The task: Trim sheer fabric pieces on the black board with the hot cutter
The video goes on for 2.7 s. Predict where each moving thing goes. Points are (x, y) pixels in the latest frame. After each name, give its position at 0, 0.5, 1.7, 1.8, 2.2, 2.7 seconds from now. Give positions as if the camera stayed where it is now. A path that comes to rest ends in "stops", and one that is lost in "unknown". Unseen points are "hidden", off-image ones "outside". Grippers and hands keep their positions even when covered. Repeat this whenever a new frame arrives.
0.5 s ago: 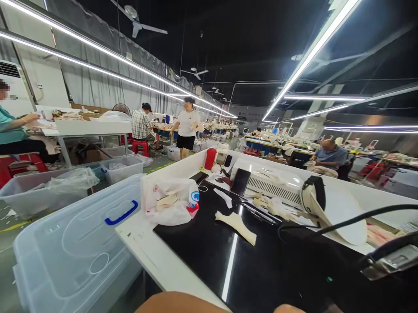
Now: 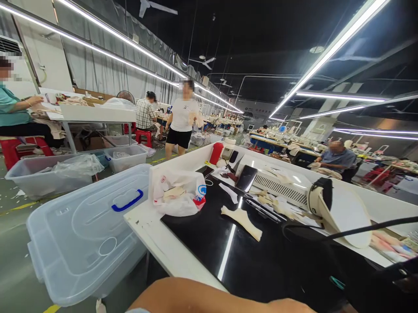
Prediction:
sheer translucent fabric piece: hidden (314, 304) (230, 265) (229, 262) (223, 258) (231, 254)

